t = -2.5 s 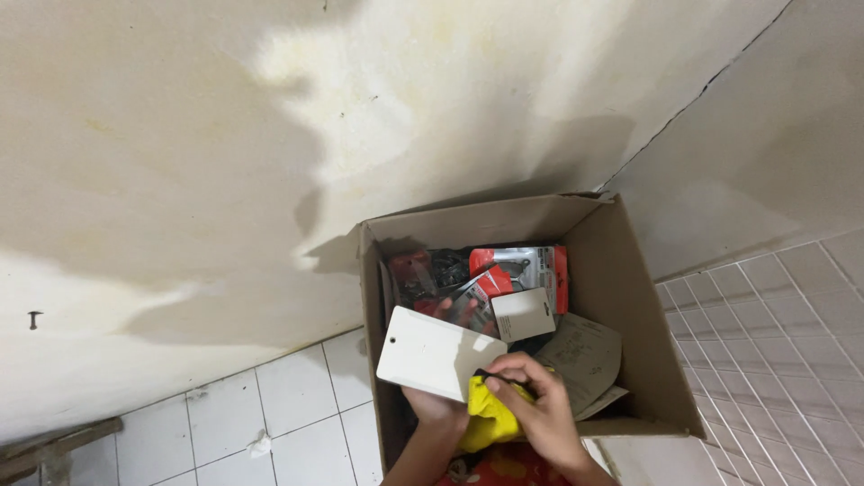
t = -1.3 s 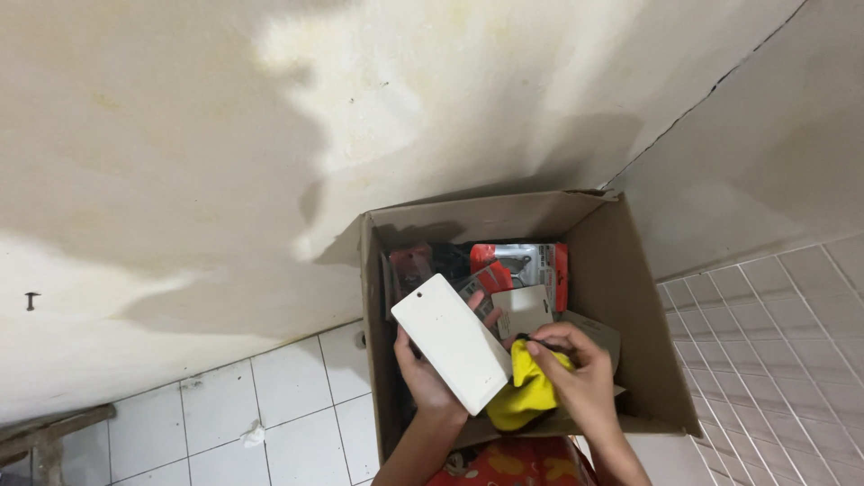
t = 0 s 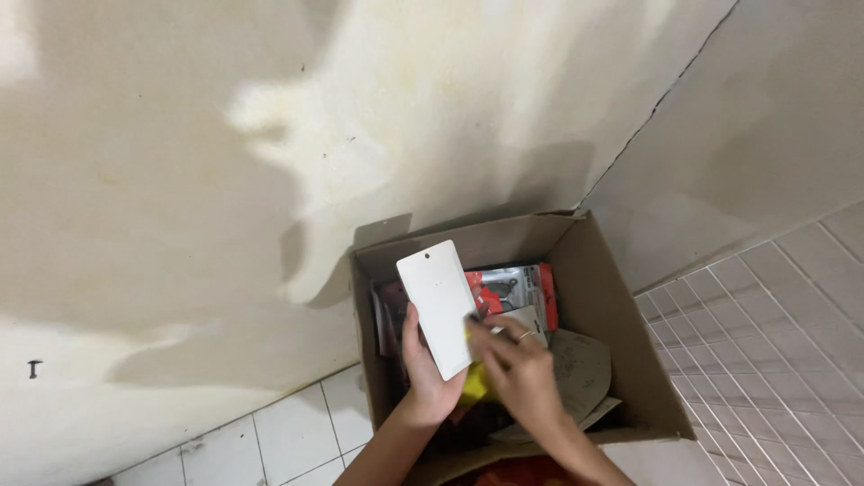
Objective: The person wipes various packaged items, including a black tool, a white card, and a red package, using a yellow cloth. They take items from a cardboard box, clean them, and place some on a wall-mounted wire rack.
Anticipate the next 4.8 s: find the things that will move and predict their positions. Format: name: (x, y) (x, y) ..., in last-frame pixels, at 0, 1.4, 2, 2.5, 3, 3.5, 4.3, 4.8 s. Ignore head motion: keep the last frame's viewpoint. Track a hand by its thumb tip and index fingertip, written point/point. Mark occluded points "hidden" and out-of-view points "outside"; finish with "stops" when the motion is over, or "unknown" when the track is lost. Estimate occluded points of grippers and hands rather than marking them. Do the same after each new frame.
black tool blister pack with white back: (440, 308) hidden hidden outside outside outside outside outside

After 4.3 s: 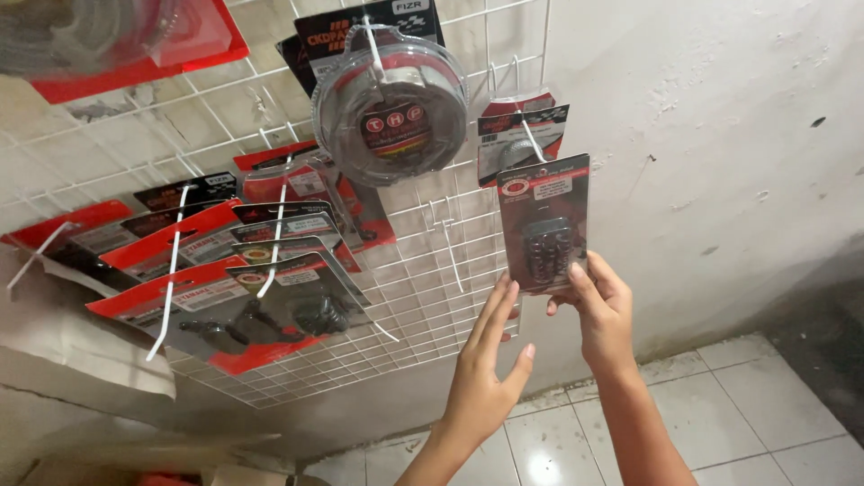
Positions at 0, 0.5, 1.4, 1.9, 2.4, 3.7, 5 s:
black tool blister pack with white back: (545, 225) (561, 232) (543, 209) (539, 212) (546, 210) (527, 179) hidden
left hand: (531, 351)/(513, 282) (531, 350)/(513, 280) (532, 342)/(512, 275) (533, 342)/(515, 277) (538, 344)/(520, 278) (525, 346)/(503, 284) outside
right hand: (577, 265)/(559, 250) (584, 268)/(571, 254) (576, 255)/(560, 239) (576, 256)/(559, 243) (578, 255)/(563, 240) (555, 222)/(542, 211) unknown

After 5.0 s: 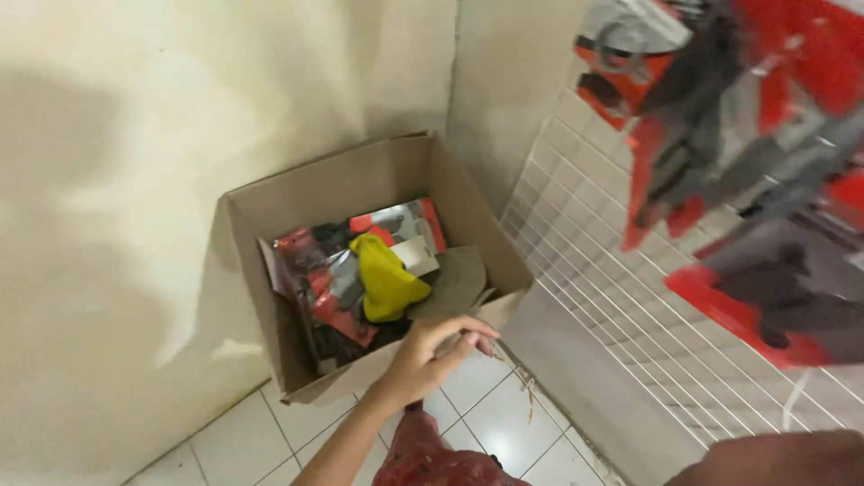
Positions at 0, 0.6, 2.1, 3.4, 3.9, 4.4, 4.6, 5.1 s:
yellow cloth with black trim: (385, 279) (337, 256) (354, 249) (266, 241) (266, 255) (271, 250) (306, 271) (278, 251)
small black and red parts pack with white back: (414, 257) (414, 257) (342, 224) (305, 272) (321, 281) (330, 283) (356, 261) (326, 267)
left hand: (479, 335)/(492, 336) (264, 263)/(277, 252) (264, 246)/(265, 234) (235, 249)/(262, 228) (264, 260)/(287, 242) (278, 270)/(303, 251) (301, 287)/(307, 267) (283, 260)/(309, 239)

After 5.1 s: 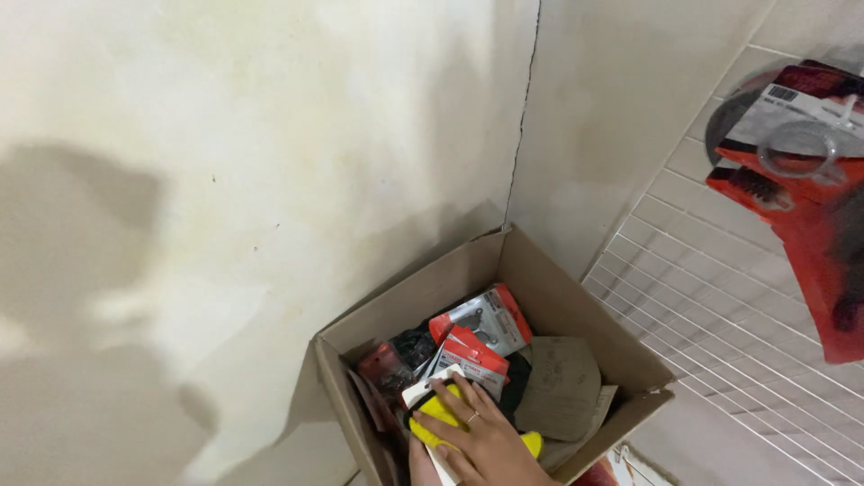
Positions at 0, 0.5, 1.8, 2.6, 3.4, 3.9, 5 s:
yellow cloth with black trim: (452, 421) (492, 432) (490, 443) (489, 434) (476, 445) (477, 442) (481, 435)
small black and red parts pack with white back: (439, 416) (444, 429) (437, 424) (450, 432) (441, 423) (429, 416) (427, 417)
left hand: (418, 419)/(444, 392) (421, 420)/(440, 404) (392, 419)/(431, 387) (421, 422)/(450, 398) (412, 417)/(438, 387) (388, 412)/(425, 377) (383, 415)/(413, 378)
right hand: (441, 445)/(420, 414) (472, 410)/(457, 383) (474, 450)/(457, 424) (450, 450)/(438, 423) (446, 476)/(429, 444) (445, 476)/(425, 438) (443, 456)/(425, 422)

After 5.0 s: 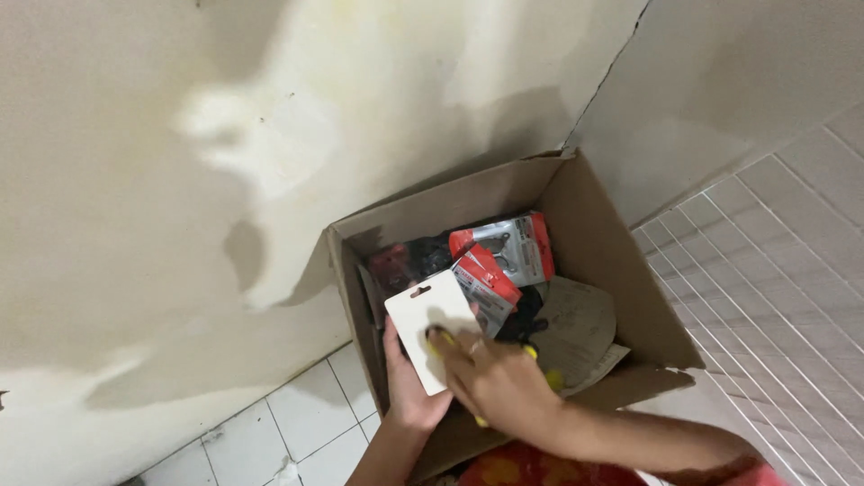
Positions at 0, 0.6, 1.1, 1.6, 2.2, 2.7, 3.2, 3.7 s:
yellow cloth with black trim: (493, 367) (504, 333) (500, 344) (495, 336) (484, 384) (499, 358) (482, 359) (503, 386)
small black and red parts pack with white back: (435, 331) (434, 337) (437, 336) (422, 334) (427, 333) (431, 334) (443, 334) (452, 337)
left hand: (388, 319)/(427, 288) (387, 322)/(430, 294) (398, 323)/(442, 299) (380, 324)/(425, 296) (374, 324)/(425, 294) (386, 325)/(430, 300) (397, 323)/(445, 306) (404, 327)/(440, 307)
right hand: (447, 377)/(435, 340) (463, 330)/(453, 291) (438, 326)/(427, 289) (461, 353)/(450, 311) (461, 406)/(439, 371) (460, 380)/(444, 341) (453, 371)/(434, 339) (508, 344)/(498, 323)

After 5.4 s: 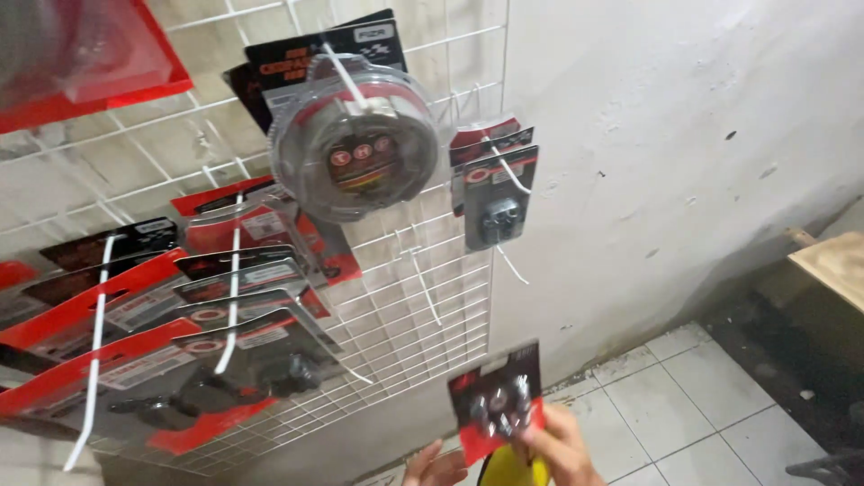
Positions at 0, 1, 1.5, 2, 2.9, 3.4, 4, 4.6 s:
yellow cloth with black trim: (513, 468) (534, 360) (469, 403) (426, 431) outside stops
small black and red parts pack with white back: (498, 402) (516, 216) hidden hidden hidden hidden hidden hidden
left hand: (441, 463)/(451, 440) outside outside outside outside outside outside outside
right hand: (530, 432)/(518, 436) (538, 264)/(525, 254) unknown

